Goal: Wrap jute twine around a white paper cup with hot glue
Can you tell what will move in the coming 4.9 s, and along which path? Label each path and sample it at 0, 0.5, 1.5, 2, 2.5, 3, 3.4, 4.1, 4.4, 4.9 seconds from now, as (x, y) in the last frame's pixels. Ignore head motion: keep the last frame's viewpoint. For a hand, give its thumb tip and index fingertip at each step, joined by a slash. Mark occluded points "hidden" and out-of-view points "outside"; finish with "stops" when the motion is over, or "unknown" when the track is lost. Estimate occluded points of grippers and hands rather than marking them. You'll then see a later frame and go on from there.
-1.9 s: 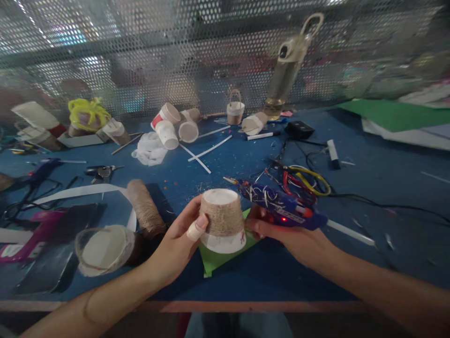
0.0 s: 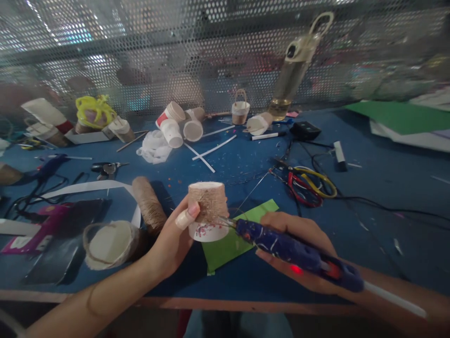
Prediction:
twine-wrapped white paper cup: (208, 211) (201, 209) (201, 206) (204, 205) (201, 208) (201, 208) (211, 211) (218, 216) (221, 219) (225, 220)
blue hot glue gun: (297, 252) (297, 250) (290, 259) (289, 260) (290, 249) (292, 234) (303, 238) (293, 212) (286, 207) (283, 206)
left hand: (196, 199)/(214, 191) (189, 204)/(200, 181) (196, 209)/(199, 187) (201, 210)/(200, 185) (192, 204)/(200, 183) (185, 201)/(199, 183) (202, 205)/(210, 188) (210, 209)/(217, 197) (212, 211)/(219, 198) (215, 216)/(223, 200)
right hand: (260, 254)/(273, 251) (267, 248)/(286, 250) (275, 251)/(285, 248) (272, 254)/(284, 250) (265, 246)/(287, 247) (267, 232)/(281, 240) (256, 235)/(269, 222) (249, 224)/(260, 218) (248, 221)/(255, 222) (249, 224)/(254, 220)

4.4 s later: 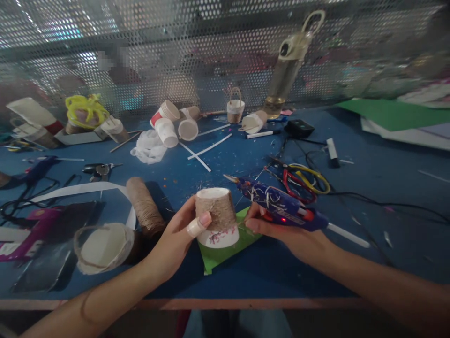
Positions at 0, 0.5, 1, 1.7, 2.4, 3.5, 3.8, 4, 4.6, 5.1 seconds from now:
twine-wrapped white paper cup: (217, 218) (220, 219) (222, 219) (204, 208) (195, 207) (196, 206) (199, 206) stops
blue hot glue gun: (281, 204) (278, 203) (277, 206) (287, 227) (286, 244) (285, 249) (285, 255) (286, 254) (284, 248) (287, 254)
left hand: (207, 210)/(215, 197) (210, 216)/(219, 199) (215, 226)/(218, 194) (187, 195)/(206, 186) (178, 193)/(200, 183) (178, 199)/(192, 181) (189, 202)/(195, 182) (184, 199)/(196, 182) (181, 193)/(193, 183) (184, 193)/(198, 178)
right hand: (244, 219)/(251, 220) (245, 222)/(250, 218) (244, 221)/(251, 218) (251, 235)/(257, 229) (259, 247)/(276, 247) (261, 244)/(278, 247) (261, 253)/(277, 249) (260, 250)/(280, 248) stops

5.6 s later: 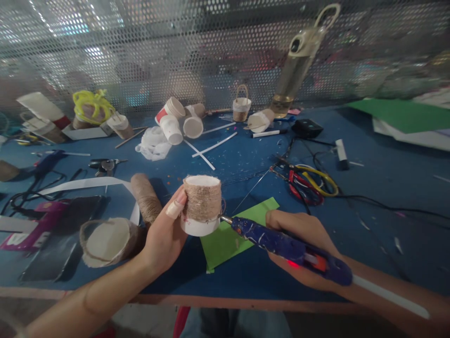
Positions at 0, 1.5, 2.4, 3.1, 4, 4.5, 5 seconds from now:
twine-wrapped white paper cup: (202, 205) (201, 203) (220, 212) (215, 209) (221, 216) (225, 219) (223, 223)
blue hot glue gun: (290, 249) (291, 237) (280, 233) (297, 220) (292, 208) (286, 209) (288, 228)
left hand: (185, 188)/(202, 180) (184, 189)/(198, 180) (205, 195)/(215, 192) (199, 196)/(208, 186) (206, 199)/(217, 188) (210, 206)/(220, 191) (213, 216)/(224, 192)
right hand: (267, 246)/(287, 247) (269, 235)/(287, 240) (249, 231)/(251, 215) (251, 229)/(260, 224) (250, 218)/(260, 221) (249, 222)/(259, 219) (248, 233)/(262, 227)

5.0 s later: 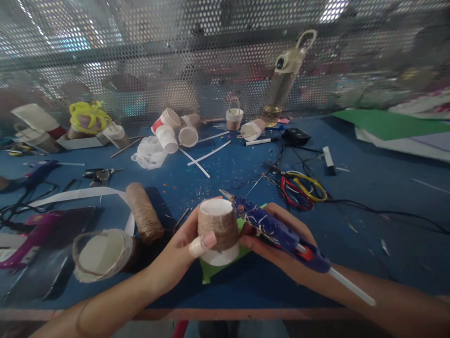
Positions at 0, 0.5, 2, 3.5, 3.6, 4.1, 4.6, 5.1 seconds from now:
twine-wrapped white paper cup: (218, 231) (194, 215) (196, 212) (199, 211) (200, 211) (196, 212) (194, 213) (202, 213)
blue hot glue gun: (280, 235) hidden (280, 267) (280, 270) (280, 269) (280, 264) (281, 259) (278, 271)
left hand: (208, 225)/(219, 200) (176, 197)/(199, 191) (177, 203)/(191, 186) (182, 205)/(192, 187) (182, 204)/(192, 186) (181, 206)/(192, 189) (177, 200)/(193, 190) (189, 207)/(199, 194)

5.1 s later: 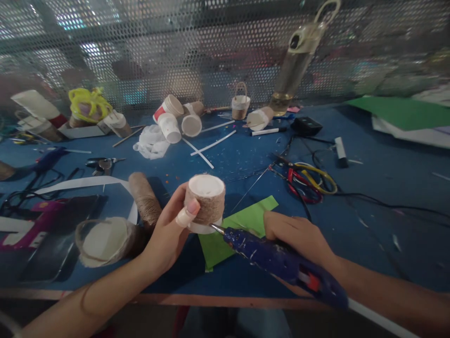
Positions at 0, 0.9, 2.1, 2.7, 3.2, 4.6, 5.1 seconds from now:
twine-wrapped white paper cup: (205, 203) (202, 203) (223, 214) (217, 209) (218, 210) (226, 217) (215, 209)
blue hot glue gun: (283, 263) (286, 259) (285, 244) (295, 239) (299, 223) (292, 218) (293, 236)
left hand: (192, 196)/(202, 184) (183, 186)/(199, 181) (205, 198)/(219, 187) (202, 197)/(212, 187) (204, 198)/(211, 188) (208, 204)/(222, 190) (205, 199)/(220, 185)
right hand: (270, 240)/(287, 249) (266, 245)/(284, 248) (250, 233)/(268, 234) (257, 230)/(268, 225) (254, 223)/(263, 218) (252, 225)/(261, 218) (251, 233)/(260, 224)

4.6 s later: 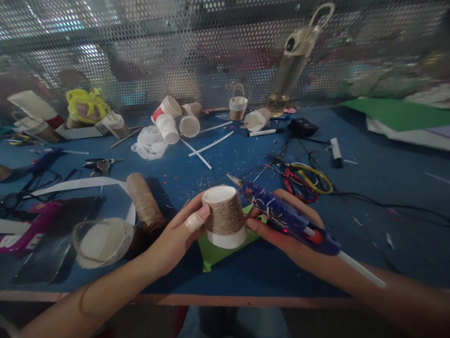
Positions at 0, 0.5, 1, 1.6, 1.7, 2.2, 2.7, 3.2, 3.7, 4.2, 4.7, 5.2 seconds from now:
twine-wrapped white paper cup: (224, 217) (213, 209) (200, 206) (195, 205) (195, 205) (197, 203) (199, 203) (195, 205) (196, 206) (196, 205) (203, 208) (217, 214)
blue hot glue gun: (288, 218) (289, 235) (287, 251) (289, 250) (287, 251) (284, 256) (284, 259) (288, 251) (289, 253) (287, 248) (305, 236) (281, 248)
left hand: (205, 204)/(219, 191) (202, 199)/(217, 185) (193, 192)/(209, 182) (187, 199)/(199, 178) (188, 200)/(197, 179) (193, 204)/(197, 182) (194, 204)/(197, 182) (188, 198)/(198, 180) (184, 196)/(200, 181) (184, 193)/(197, 179) (189, 195)/(204, 190) (205, 201)/(217, 191)
right hand: (250, 225)/(258, 217) (248, 232)/(256, 223) (251, 247)/(262, 244) (260, 245)/(278, 243) (261, 244)/(279, 244) (262, 246)/(279, 244) (262, 247)/(280, 246) (270, 249)/(284, 244) (267, 248)/(284, 245) (263, 241)/(284, 242) (268, 228)/(286, 236) (245, 238)/(259, 237)

